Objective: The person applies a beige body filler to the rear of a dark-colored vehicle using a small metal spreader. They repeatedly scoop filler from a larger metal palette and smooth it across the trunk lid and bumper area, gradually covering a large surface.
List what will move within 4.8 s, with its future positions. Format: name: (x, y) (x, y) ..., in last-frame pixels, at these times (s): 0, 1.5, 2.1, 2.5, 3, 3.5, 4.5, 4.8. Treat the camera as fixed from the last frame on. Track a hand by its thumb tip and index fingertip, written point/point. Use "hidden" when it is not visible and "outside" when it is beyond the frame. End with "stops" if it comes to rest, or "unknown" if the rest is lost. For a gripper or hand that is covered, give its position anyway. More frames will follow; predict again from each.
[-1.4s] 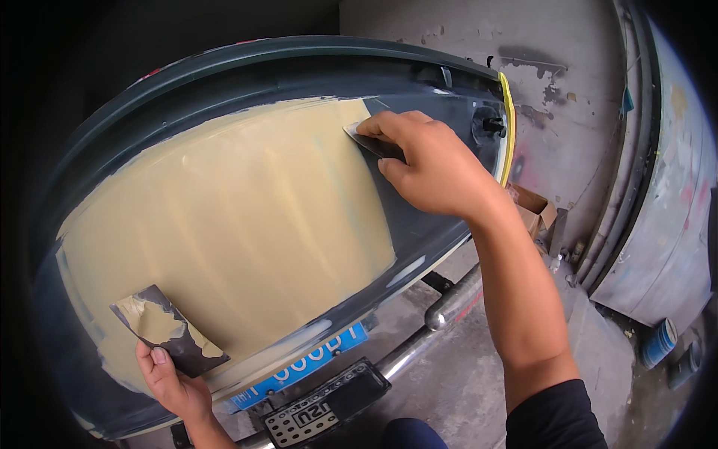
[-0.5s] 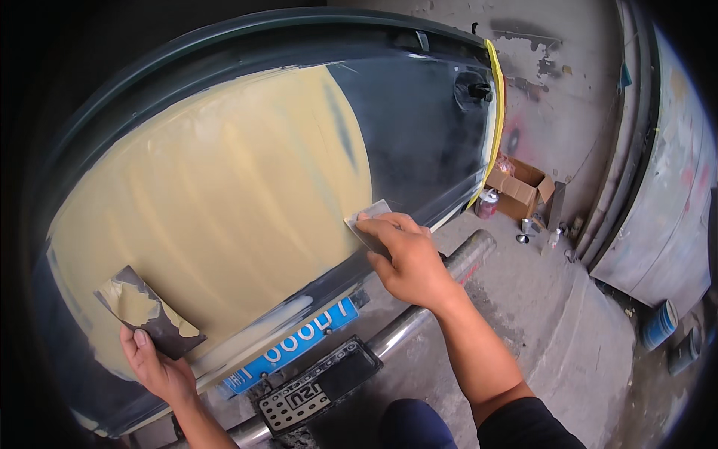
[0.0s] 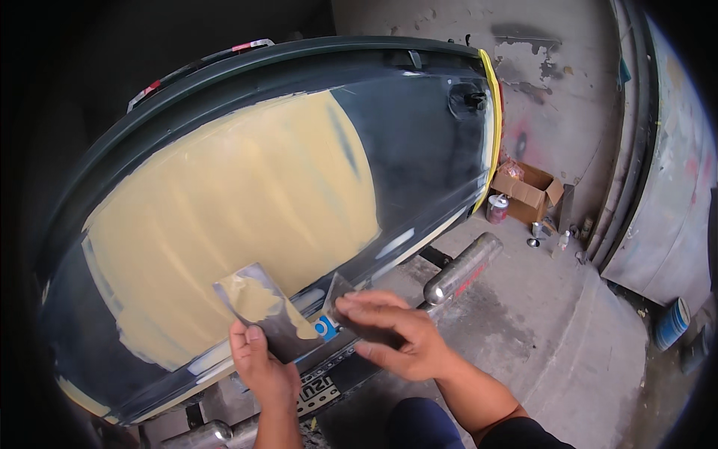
small metal spreader: (353, 312) (367, 230) (404, 225) (349, 284) (345, 302) (348, 335) (365, 302) (332, 369)
large metal palette with beige filler: (266, 312) (165, 311) (163, 302) (161, 302) (167, 303) (260, 370) (256, 393) (264, 386)
left hand: (245, 327)/(243, 308) (149, 331)/(146, 309) (149, 321)/(147, 300) (148, 321)/(146, 301) (157, 323)/(154, 304) (248, 383)/(247, 365) (247, 408)/(244, 393) (260, 405)/(249, 388)
right hand: (362, 347)/(345, 310) (373, 258)/(357, 226) (397, 248)/(399, 218) (350, 301)/(348, 271) (347, 322)/(343, 289) (358, 361)/(345, 338) (363, 327)/(356, 304) (343, 399)/(326, 381)

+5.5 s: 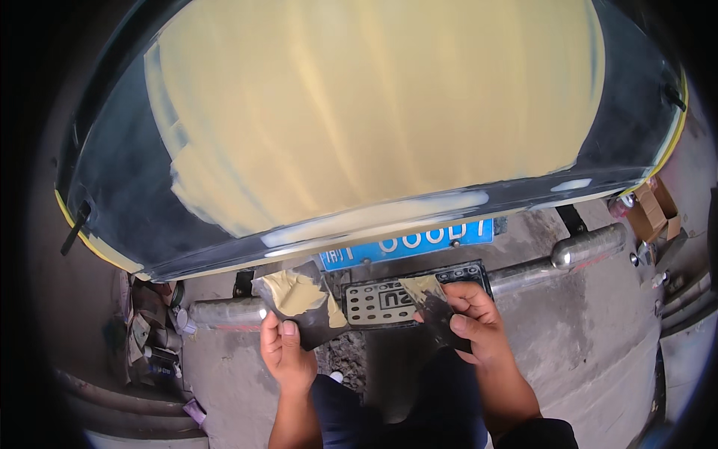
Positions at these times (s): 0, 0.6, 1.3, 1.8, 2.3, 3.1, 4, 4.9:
small metal spreader: (434, 310) (400, 305) (319, 272) (297, 253) (299, 251) (302, 249) (304, 253) (326, 250)
large metal palette with beige filler: (301, 303) (180, 263) (189, 240) (190, 239) (189, 236) stops
left hand: (286, 326)/(282, 299) (174, 281)/(166, 256) (174, 255)/(178, 233) (175, 255)/(180, 233) (176, 252)/(177, 230) stops
right hand: (452, 324)/(444, 289) (416, 338)/(408, 298) (318, 305)/(306, 277) (299, 286)/(279, 260) (299, 285)/(280, 262) (299, 284)/(281, 259) (301, 283)/(287, 262) (320, 282)/(305, 260)

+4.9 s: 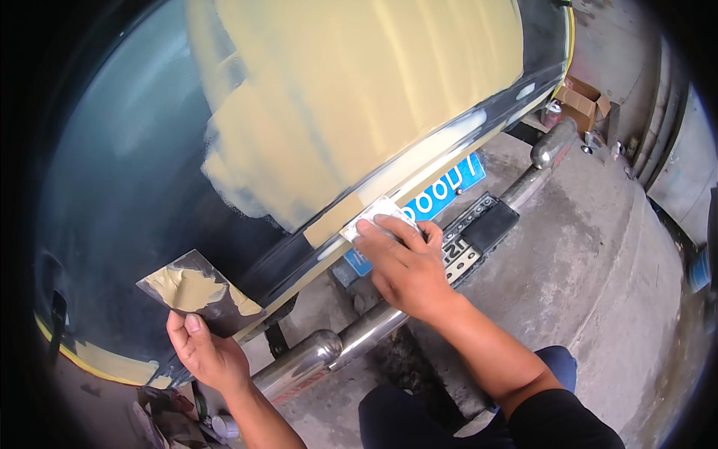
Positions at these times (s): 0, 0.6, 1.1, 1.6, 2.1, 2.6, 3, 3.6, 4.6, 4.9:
small metal spreader: (376, 224) (385, 221) (387, 221) (387, 204) (384, 211) (408, 174) (409, 177) (420, 176) (430, 171) (428, 168)
right hand: (382, 265)/(362, 244) (390, 258)/(370, 237) (391, 257)/(373, 236) (395, 241)/(375, 220) (385, 248)/(372, 229) (411, 215)/(397, 190) (410, 222)/(395, 199) (424, 216)/(410, 195) (431, 209)/(420, 187) (429, 203)/(417, 187)

